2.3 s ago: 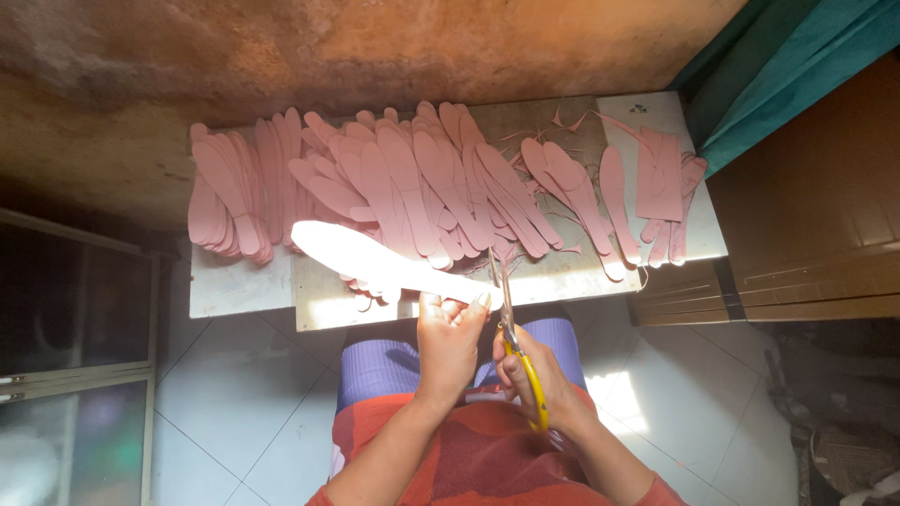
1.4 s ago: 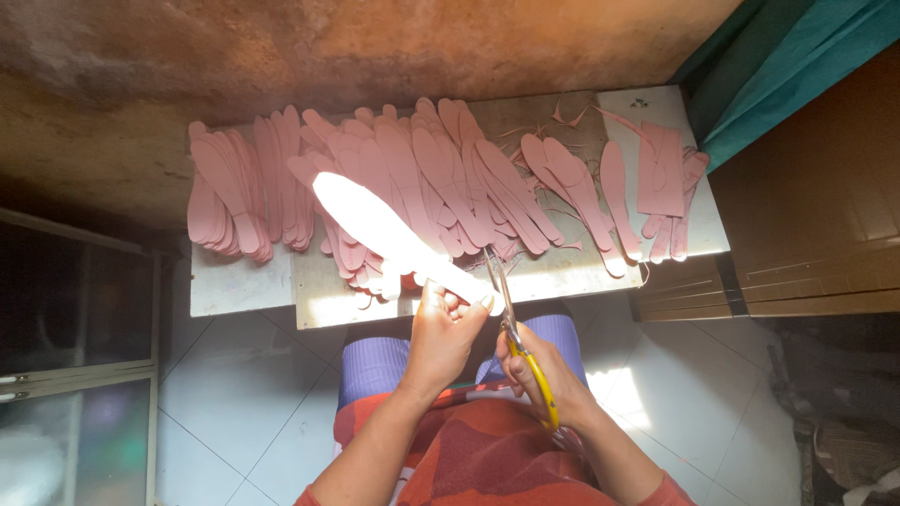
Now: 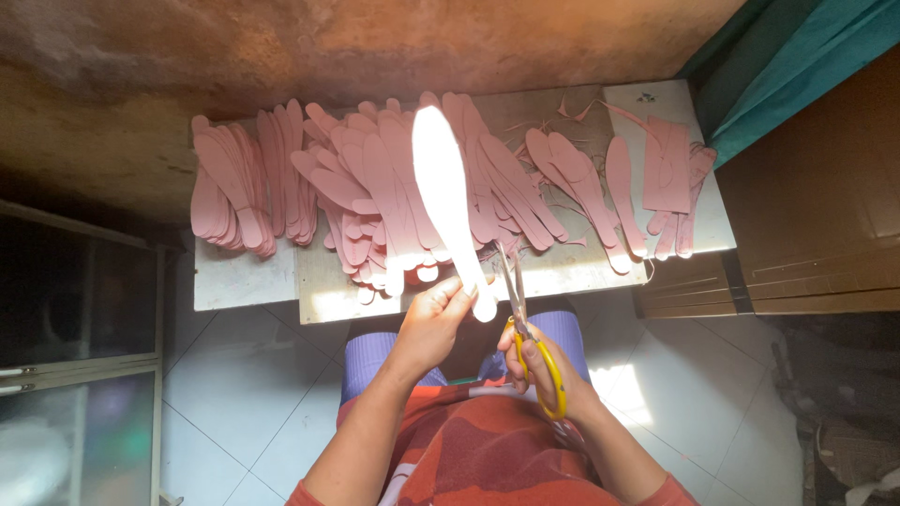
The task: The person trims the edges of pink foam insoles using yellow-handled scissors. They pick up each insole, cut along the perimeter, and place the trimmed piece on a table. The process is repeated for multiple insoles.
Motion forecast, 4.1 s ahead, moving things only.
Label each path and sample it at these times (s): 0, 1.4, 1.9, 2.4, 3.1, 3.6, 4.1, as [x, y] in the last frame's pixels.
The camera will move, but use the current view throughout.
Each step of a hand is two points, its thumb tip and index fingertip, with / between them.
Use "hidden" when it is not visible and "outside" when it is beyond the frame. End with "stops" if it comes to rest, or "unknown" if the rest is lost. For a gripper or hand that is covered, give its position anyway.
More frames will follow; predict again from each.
yellow-handled scissors: [523, 329] [513, 323] [569, 281] [559, 244] [566, 268] [556, 291] [554, 306]
pink foam insole: [447, 204] [386, 232] [409, 180] stops
pink foam insole: [519, 183] [519, 183] [519, 183] [520, 180] [445, 237] [409, 261] [436, 364]
left hand: [475, 287]/[493, 280] [362, 208]/[378, 210] [510, 340]/[499, 296] [478, 354]/[498, 307] [515, 291]/[513, 267] [491, 293]/[495, 276] [519, 332]/[514, 313]
right hand: [525, 340]/[503, 350] [477, 345]/[495, 338] [537, 274]/[553, 275] [544, 244]/[565, 236] [529, 290]/[545, 281] [515, 316]/[531, 300] [523, 326]/[535, 308]

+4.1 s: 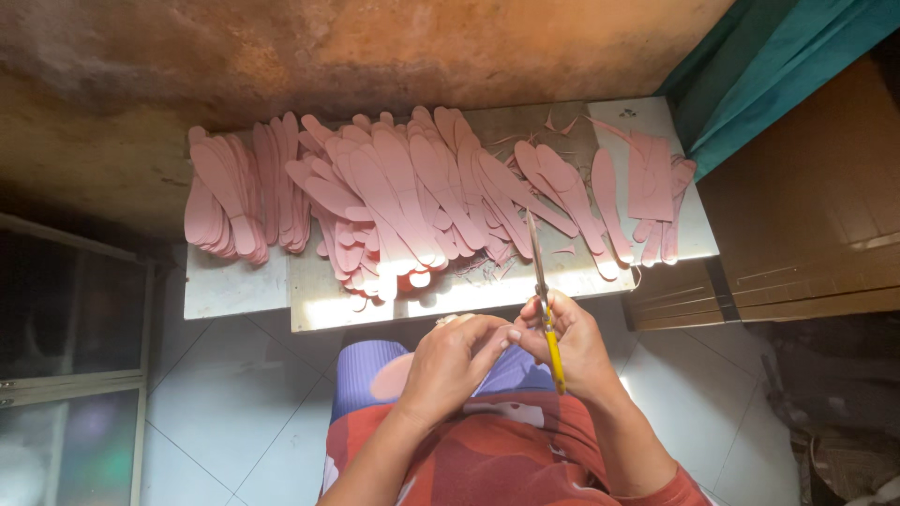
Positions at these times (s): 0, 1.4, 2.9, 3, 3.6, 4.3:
yellow-handled scissors: [546, 312] [512, 337] [517, 357] [522, 357] [559, 280] [504, 332]
pink foam insole: [429, 365] [445, 397] [417, 417] [415, 417] [419, 309] [383, 309]
left hand: [511, 335]/[506, 317] [489, 311]/[490, 309] [489, 333]/[487, 334] [489, 335]/[486, 336] [492, 334]/[480, 324] [468, 296]/[483, 308]
right hand: [515, 332]/[527, 315] [504, 348]/[501, 359] [512, 369]/[518, 382] [513, 363]/[514, 373] [526, 293]/[531, 310] [500, 344]/[486, 352]

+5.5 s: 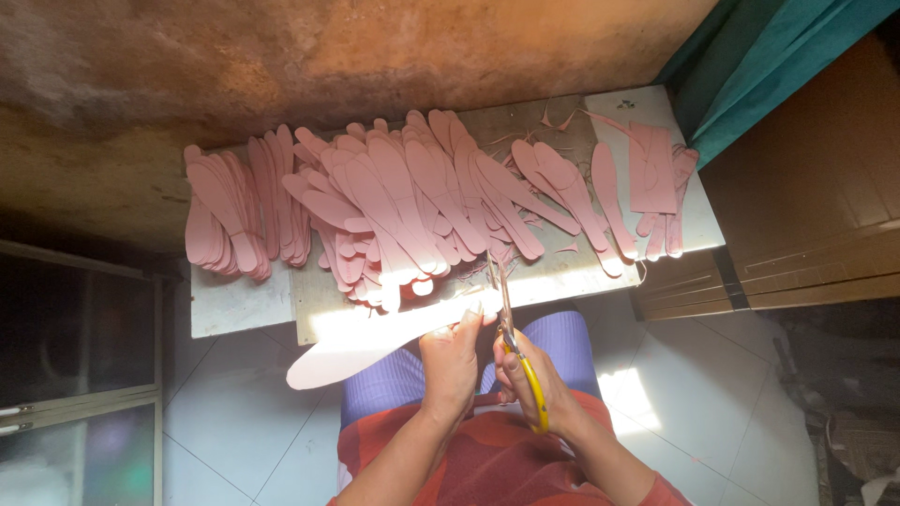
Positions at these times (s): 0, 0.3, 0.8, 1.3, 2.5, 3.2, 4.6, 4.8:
yellow-handled scissors: [510, 339] [511, 340] [515, 338] [517, 338] [520, 336] [517, 343] [546, 229] [549, 233]
pink foam insole: [390, 337] [387, 332] [387, 337] [383, 319] [387, 296] [396, 263] [399, 198] [399, 198]
left hand: [476, 308]/[491, 316] [474, 307]/[489, 313] [480, 311]/[496, 319] [478, 306]/[490, 315] [482, 306]/[493, 314] [482, 313]/[479, 308] [476, 352]/[469, 324] [475, 357]/[469, 331]
right hand: [510, 354]/[496, 361] [507, 354]/[502, 364] [511, 350]/[497, 351] [512, 353]/[507, 356] [514, 351]/[514, 358] [507, 355]/[511, 362] [524, 223]/[552, 215] [512, 239]/[542, 227]

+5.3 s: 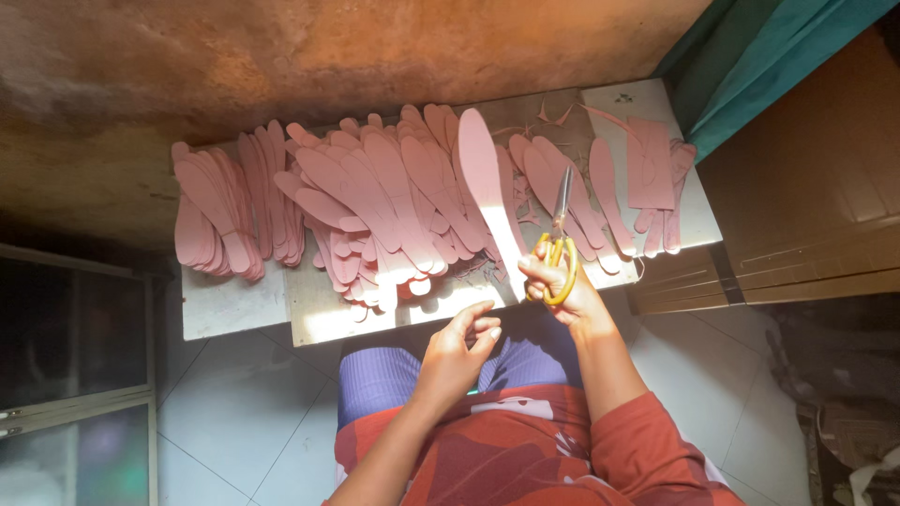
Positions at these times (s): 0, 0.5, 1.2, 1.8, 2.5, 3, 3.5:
yellow-handled scissors: [557, 236] [558, 279] [514, 347] [513, 349] stops
pink foam insole: [489, 197] [460, 360] [445, 397] [445, 407] [443, 408] [436, 403] [438, 404]
left hand: [497, 328]/[487, 296] [491, 317]/[486, 295] [486, 322]/[488, 321] [487, 320]/[488, 319] [485, 324]/[489, 321] [490, 328]/[491, 331] [491, 328]/[494, 330]
right hand: [512, 253]/[534, 244] [543, 285]/[540, 291] [513, 369]/[497, 357] [508, 369]/[500, 358] [511, 371]/[504, 366] [512, 370]/[504, 360] [521, 370]/[509, 375]

